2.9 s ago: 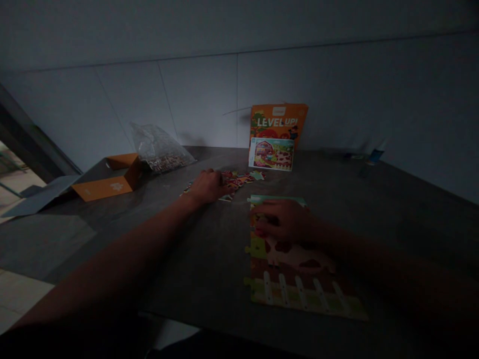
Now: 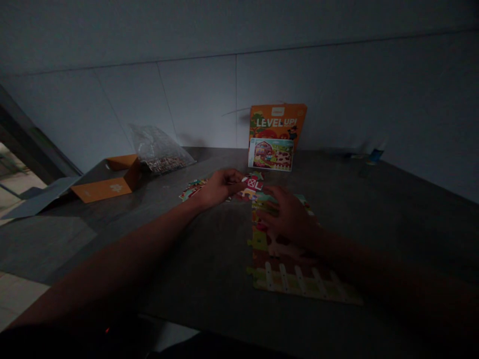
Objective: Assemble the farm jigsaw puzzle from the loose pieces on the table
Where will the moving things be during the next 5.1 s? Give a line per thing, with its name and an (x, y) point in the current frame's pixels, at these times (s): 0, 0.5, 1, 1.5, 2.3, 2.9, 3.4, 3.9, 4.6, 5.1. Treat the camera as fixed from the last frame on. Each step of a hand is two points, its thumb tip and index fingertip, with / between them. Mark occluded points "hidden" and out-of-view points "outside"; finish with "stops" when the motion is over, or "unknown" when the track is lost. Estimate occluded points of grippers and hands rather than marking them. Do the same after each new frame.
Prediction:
red barn window puzzle piece: (253, 183) (258, 202) (257, 204) (255, 204) (201, 172) hidden hidden hidden hidden hidden
left hand: (249, 186)/(245, 185) (257, 201)/(253, 198) (258, 205)/(248, 201) (256, 204)/(248, 201) (196, 168)/(198, 165) (204, 177)/(206, 177) (213, 184)/(207, 186) (208, 183)/(208, 179) (244, 194)/(246, 195) (242, 194)/(242, 202)
right hand: (258, 211)/(259, 189) (255, 214)/(258, 198) (255, 217)/(258, 203) (254, 217)/(258, 203) (262, 209)/(259, 205) (264, 209)/(260, 207) (263, 210)/(259, 208) (264, 211)/(259, 208) (263, 201)/(264, 204) (263, 201)/(271, 212)

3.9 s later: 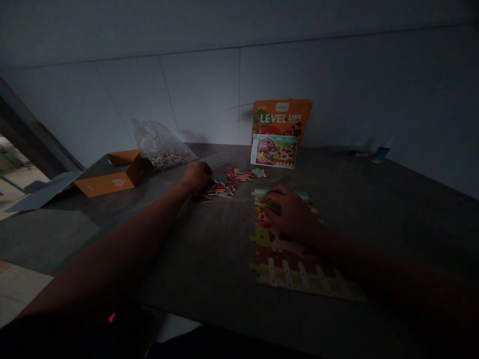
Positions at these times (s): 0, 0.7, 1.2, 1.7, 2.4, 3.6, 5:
lime and peach puzzle piece: hidden (257, 187) (256, 193) (262, 202) stops
left hand: (211, 179)/(211, 175) (248, 190)/(249, 191) (245, 190)/(244, 198) (220, 176)/(211, 169) (239, 186)/(240, 185) (242, 189)/(245, 188) (244, 190)/(244, 183)
right hand: (267, 207)/(262, 204) (267, 197)/(267, 201) (267, 198)/(274, 208) (267, 200)/(273, 211) (266, 200)/(272, 211) stops

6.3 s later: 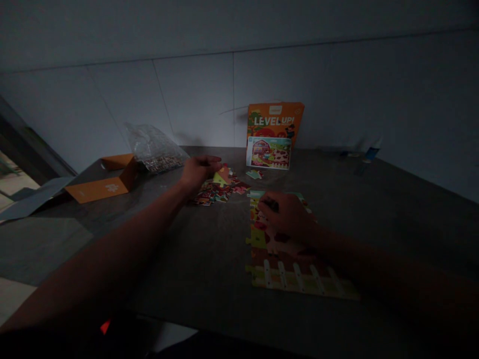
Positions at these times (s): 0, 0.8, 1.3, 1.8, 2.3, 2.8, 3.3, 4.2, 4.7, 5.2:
lime and peach puzzle piece: (257, 204) (258, 172) (254, 177) hidden hidden hidden hidden hidden hidden hidden
dark red and white puzzle piece: hidden hidden hidden hidden hidden hidden hidden (219, 174) (213, 160) (223, 178)
left hand: (226, 166)/(222, 163) (205, 172)/(204, 174) (203, 185)/(190, 188) (215, 169)/(213, 171) (194, 165)/(194, 172) (205, 187)/(199, 186) (222, 172)/(223, 171) (225, 174)/(220, 175) (216, 157)/(212, 160) (230, 166)/(230, 175)
right hand: (260, 203)/(261, 209) (260, 168)/(265, 181) (257, 177)/(264, 184) (246, 176)/(250, 182) (256, 175)/(260, 181) (257, 175)/(262, 173) (253, 171)/(252, 174) (240, 180)/(239, 181) (241, 180)/(242, 185) (240, 180)/(240, 181)

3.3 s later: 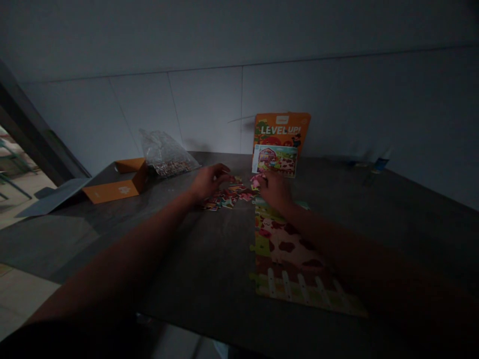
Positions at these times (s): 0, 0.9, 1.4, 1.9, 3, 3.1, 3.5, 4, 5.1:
dark red and white puzzle piece: hidden (226, 180) (221, 167) (230, 185) hidden hidden hidden hidden hidden
red and yellow barn puzzle piece: hidden hidden hidden hidden (244, 188) (244, 189) (261, 184) (255, 187) hidden
yellow animal puzzle piece: hidden hidden hidden hidden hidden hidden (192, 196) (205, 182) (244, 184)
left hand: (229, 178)/(230, 177) (232, 181)/(227, 181) (223, 164)/(219, 167) (237, 173)/(236, 182) (246, 179)/(244, 188) (246, 178)/(245, 189) (201, 190)/(185, 189) (212, 183)/(207, 184) (225, 182)/(229, 181)
right hand: (258, 179)/(258, 181) (246, 186)/(244, 188) (247, 187)/(248, 191) (246, 187)/(246, 188) (246, 186)/(252, 189) (245, 187)/(250, 189) (260, 183)/(264, 187) (256, 179)/(258, 179) (249, 184)/(252, 192)

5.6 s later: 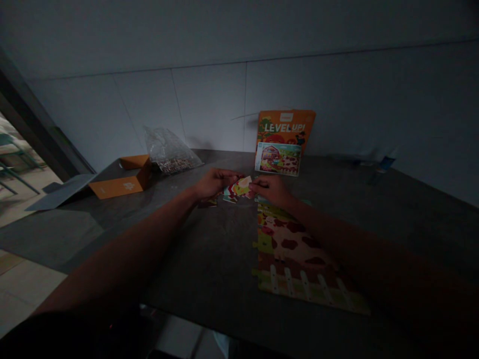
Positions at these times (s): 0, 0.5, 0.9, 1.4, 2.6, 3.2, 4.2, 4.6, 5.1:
yellow animal puzzle piece: (242, 186) (240, 192) (258, 182) (259, 183) hidden hidden hidden hidden hidden
brown and green edge puzzle piece: (207, 202) (207, 202) (205, 203) (220, 181) (253, 222) (251, 229) (242, 272) stops
right hand: (247, 187)/(250, 191) (247, 190)/(247, 194) (263, 181)/(262, 187) (260, 180)/(265, 188) (256, 189)/(252, 192) stops

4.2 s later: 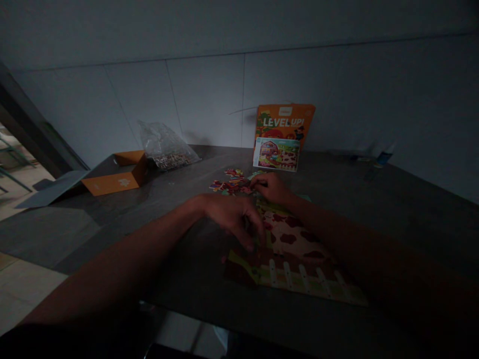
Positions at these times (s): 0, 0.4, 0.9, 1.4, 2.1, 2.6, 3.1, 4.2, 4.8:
left hand: (252, 255)/(266, 252) (245, 275)/(261, 266) (244, 269)/(250, 263) (241, 262)/(239, 256) (242, 265)/(241, 260) (243, 264)/(240, 259) (244, 262)/(238, 252) (227, 181)/(219, 181) (236, 198)/(227, 194)
right hand: (255, 187)/(248, 190) (254, 188)/(248, 190) (255, 187)/(249, 190) (276, 276)/(260, 281) (265, 282)/(258, 281) (267, 283)/(261, 285) (268, 255)/(255, 252) (264, 254)/(261, 259) (266, 250)/(260, 256)

